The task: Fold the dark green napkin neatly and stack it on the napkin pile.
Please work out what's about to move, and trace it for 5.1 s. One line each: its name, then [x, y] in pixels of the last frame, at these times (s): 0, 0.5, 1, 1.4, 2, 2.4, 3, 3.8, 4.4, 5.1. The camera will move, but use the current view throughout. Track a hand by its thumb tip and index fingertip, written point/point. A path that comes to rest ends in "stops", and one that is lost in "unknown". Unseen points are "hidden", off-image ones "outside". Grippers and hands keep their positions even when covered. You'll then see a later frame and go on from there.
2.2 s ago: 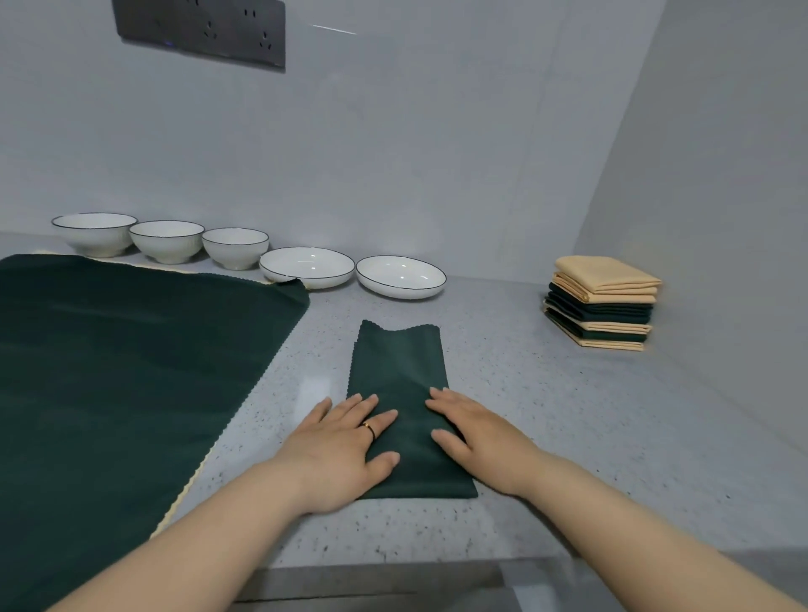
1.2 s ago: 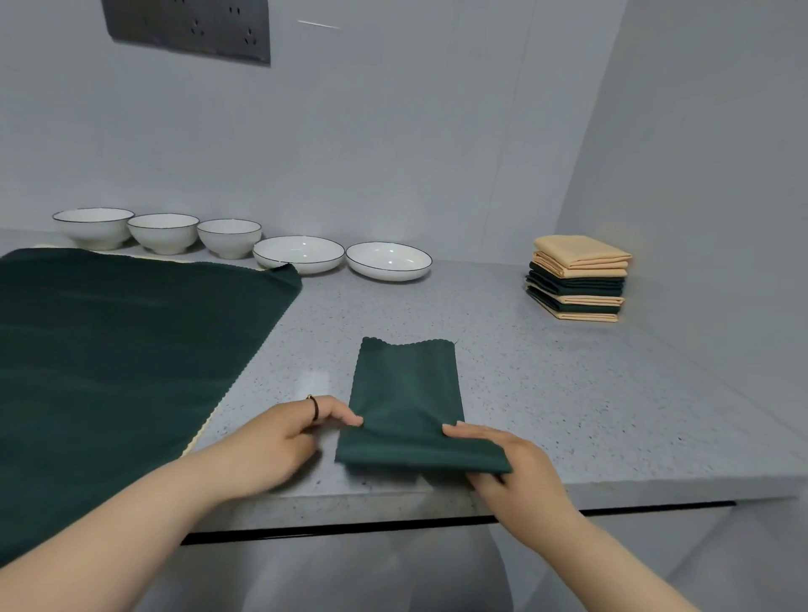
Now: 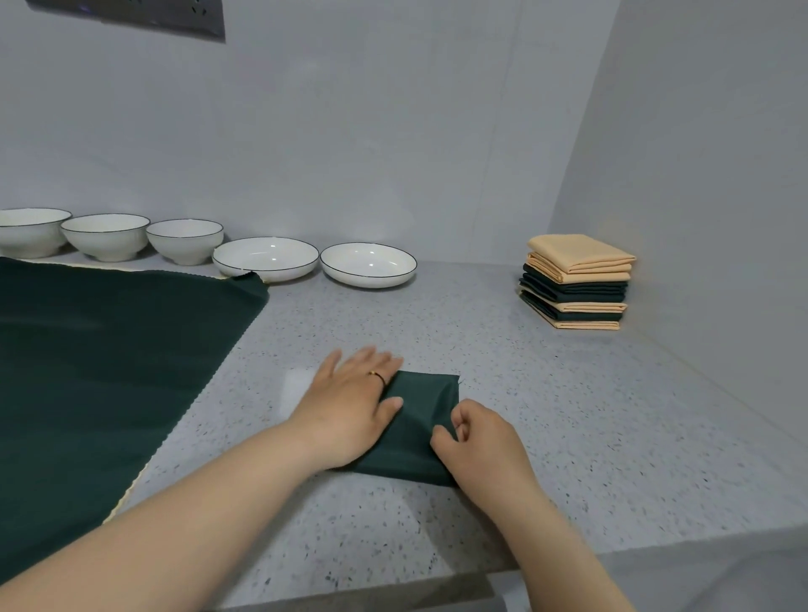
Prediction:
dark green napkin: [412, 427] [420, 431] [415, 446] [391, 467] [454, 373] [539, 279] [576, 224] [567, 265] [576, 248] [576, 248]
left hand: [403, 384]/[403, 337] [415, 398]/[421, 364] [416, 407]/[418, 369] [414, 437]/[392, 405] [433, 324]/[433, 330] [503, 278]/[466, 247] [555, 234]/[547, 219] [546, 240]/[551, 238] [473, 279]/[483, 285] [117, 442]/[143, 398]
right hand: [435, 419]/[457, 435] [435, 412]/[426, 352] [415, 418]/[427, 376] [418, 440]/[433, 387] [484, 359]/[469, 352] [569, 270]/[560, 265] [609, 212]/[603, 204] [562, 252]/[554, 253] [519, 263]/[507, 263] [269, 383]/[257, 376]

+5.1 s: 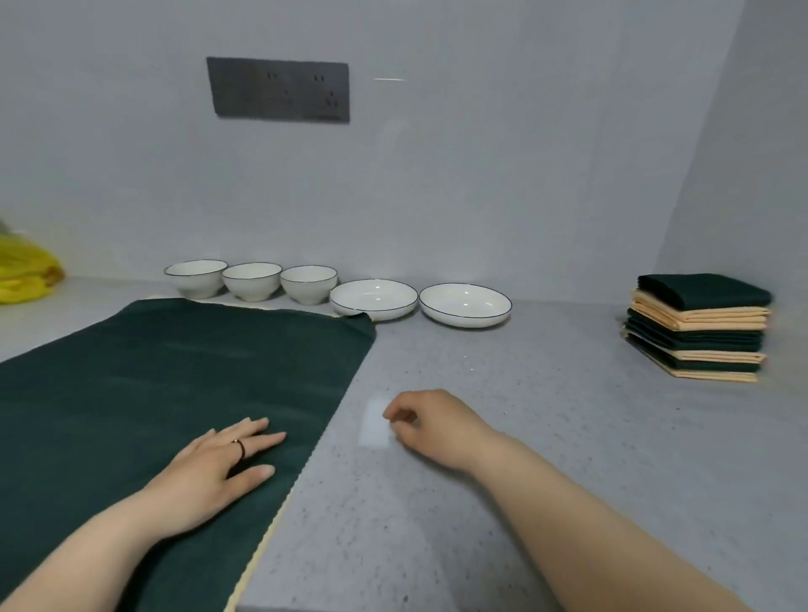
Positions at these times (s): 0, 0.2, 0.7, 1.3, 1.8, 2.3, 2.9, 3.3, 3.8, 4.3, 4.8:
dark green napkin: [164, 397] [164, 397] [164, 397] [142, 412] [139, 405] [163, 402] [293, 459] [408, 458] [425, 484] [411, 488] [420, 460]
left hand: [276, 455]/[294, 420] [285, 440]/[297, 406] [293, 428]/[298, 402] [255, 460]/[267, 420] [248, 480]/[254, 461] [233, 457]/[170, 488] [370, 536]/[347, 550] [488, 506]/[479, 516] [456, 540]/[424, 529] [225, 576]/[223, 546] [264, 364]/[263, 371]
right hand: [392, 415]/[379, 407] [335, 446]/[325, 429] [239, 522]/[238, 524] [230, 605]/[202, 525] [271, 494]/[247, 486] [306, 494]/[300, 469] [568, 479]/[575, 508] [698, 564]/[712, 578] [646, 422]/[646, 450] [643, 452]/[649, 485] [658, 443]/[661, 470]

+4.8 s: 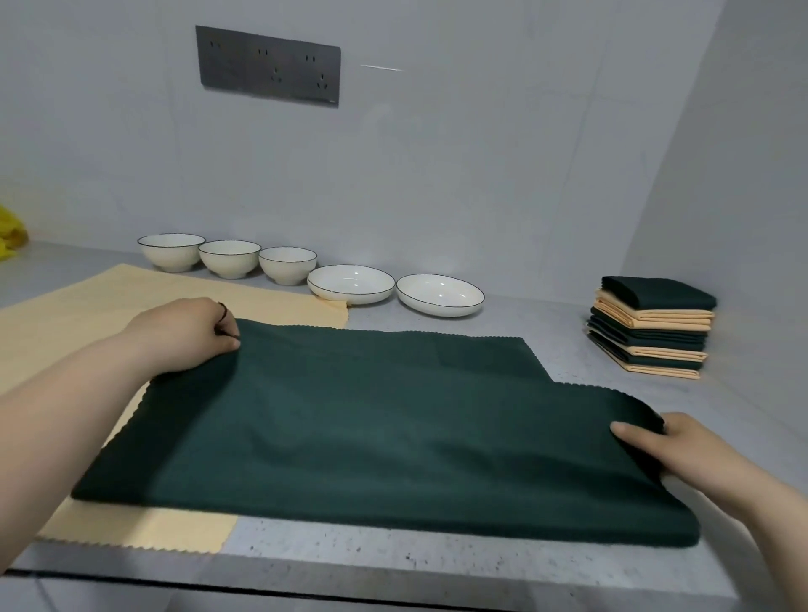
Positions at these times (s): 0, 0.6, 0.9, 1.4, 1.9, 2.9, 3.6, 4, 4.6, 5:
dark green napkin: [385, 435] [375, 403] [408, 413] [408, 417] [405, 413] [410, 395] [412, 384] [426, 390] [436, 400] [442, 402]
left hand: [237, 333]/[235, 340] [353, 369]/[355, 343] [389, 386]/[386, 357] [394, 385]/[394, 358] [388, 378]/[387, 352] [394, 393]/[399, 363] [386, 370]/[390, 365] [448, 424]/[446, 393] [314, 404]/[312, 372] [392, 473]/[401, 408]
right hand: [603, 422]/[604, 447] [543, 378]/[528, 375] [584, 397]/[569, 397] [476, 363]/[471, 349] [443, 357]/[447, 355] [438, 333]/[434, 326] [436, 406]/[449, 378] [527, 422]/[541, 395] [542, 431]/[547, 404] [558, 463]/[529, 432]

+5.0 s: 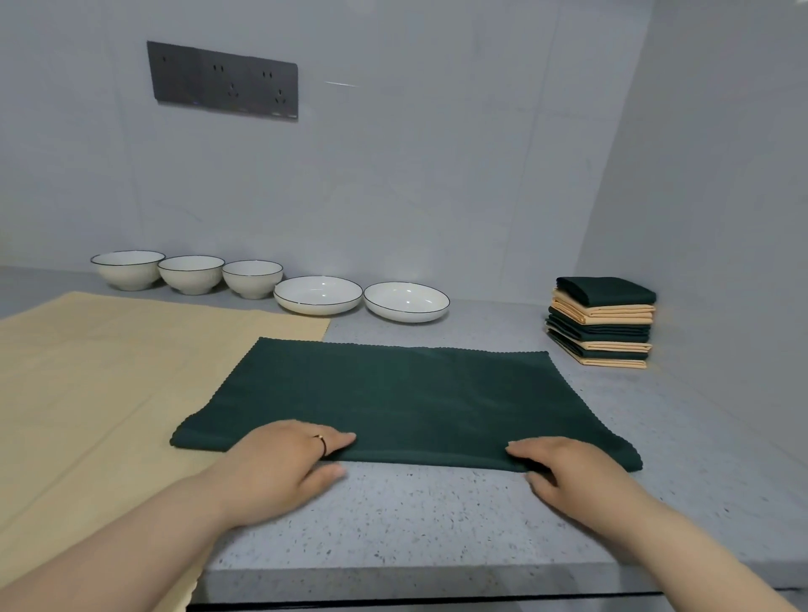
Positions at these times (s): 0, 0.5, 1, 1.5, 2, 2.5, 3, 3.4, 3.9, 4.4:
dark green napkin: [407, 404] [407, 411] [425, 411] [419, 406] [420, 404] [410, 401] [401, 401] [410, 401] [405, 397] [401, 399]
left hand: [356, 474]/[368, 413] [303, 432]/[348, 416] [331, 369]/[336, 366] [338, 356]/[345, 358] [345, 354]/[356, 347] [357, 375]/[351, 351] [353, 374]/[349, 349] [292, 369]/[283, 345] [293, 367]/[285, 343] [299, 369]/[296, 353]
right hand: [517, 454]/[490, 427] [570, 450]/[542, 464] [535, 383]/[526, 388] [524, 373]/[515, 378] [518, 369]/[509, 373] [459, 366]/[457, 347] [414, 385]/[423, 362] [523, 388]/[536, 369] [427, 387]/[426, 354] [387, 414]/[395, 367]

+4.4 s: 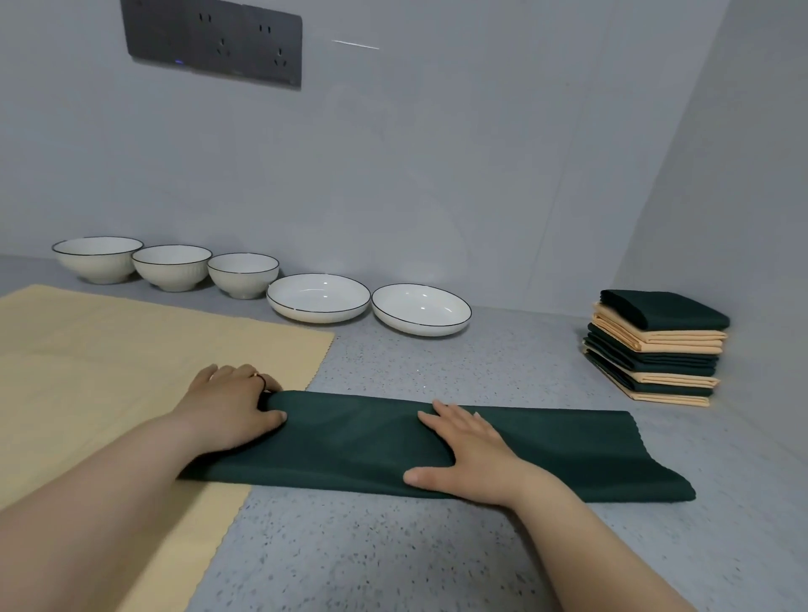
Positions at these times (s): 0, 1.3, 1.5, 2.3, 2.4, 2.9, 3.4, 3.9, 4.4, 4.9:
dark green napkin: [417, 445] [400, 546] [405, 563] [519, 505] [509, 467] [448, 419] [439, 420] [434, 420] [447, 441] [446, 437]
left hand: [290, 401]/[288, 377] [364, 502]/[357, 485] [354, 515]/[339, 510] [386, 507]/[427, 536] [377, 506]/[409, 543] [398, 489]/[344, 528] [394, 417]/[394, 396] [403, 421]/[413, 392] [407, 425]/[413, 394] [410, 425]/[415, 394]
right hand: [400, 471]/[410, 402] outside/[424, 506] outside [540, 528]/outside [530, 448]/[536, 474] [465, 374]/[459, 371] [448, 386]/[443, 387] [460, 360]/[435, 411] [499, 507]/[517, 518] [474, 423]/[481, 438]

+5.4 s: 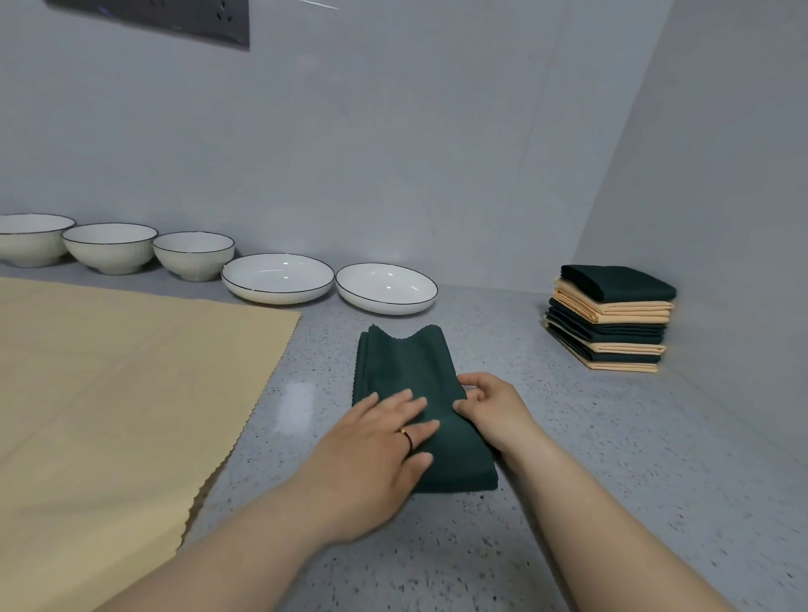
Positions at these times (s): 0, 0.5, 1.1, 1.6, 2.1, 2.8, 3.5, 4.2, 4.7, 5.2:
dark green napkin: [419, 397] [410, 402] [408, 403] [416, 406] [442, 553] [453, 552] [446, 477] [469, 482] [457, 497] [432, 504]
left hand: [445, 438]/[448, 392] [433, 469]/[433, 412] [463, 480]/[441, 416] [433, 476]/[439, 420] outside/[479, 569] [334, 554]/[407, 539] [399, 466]/[384, 426] [458, 443]/[459, 401] [456, 446]/[459, 404] [451, 467]/[433, 440]
right hand: [453, 403]/[449, 381] [451, 389]/[459, 348] [422, 349]/[429, 332] [439, 400]/[432, 371] outside/[460, 503] [536, 608]/outside [494, 466]/[510, 481] [493, 454]/[512, 391] [461, 458]/[478, 413] [469, 478]/[473, 422]

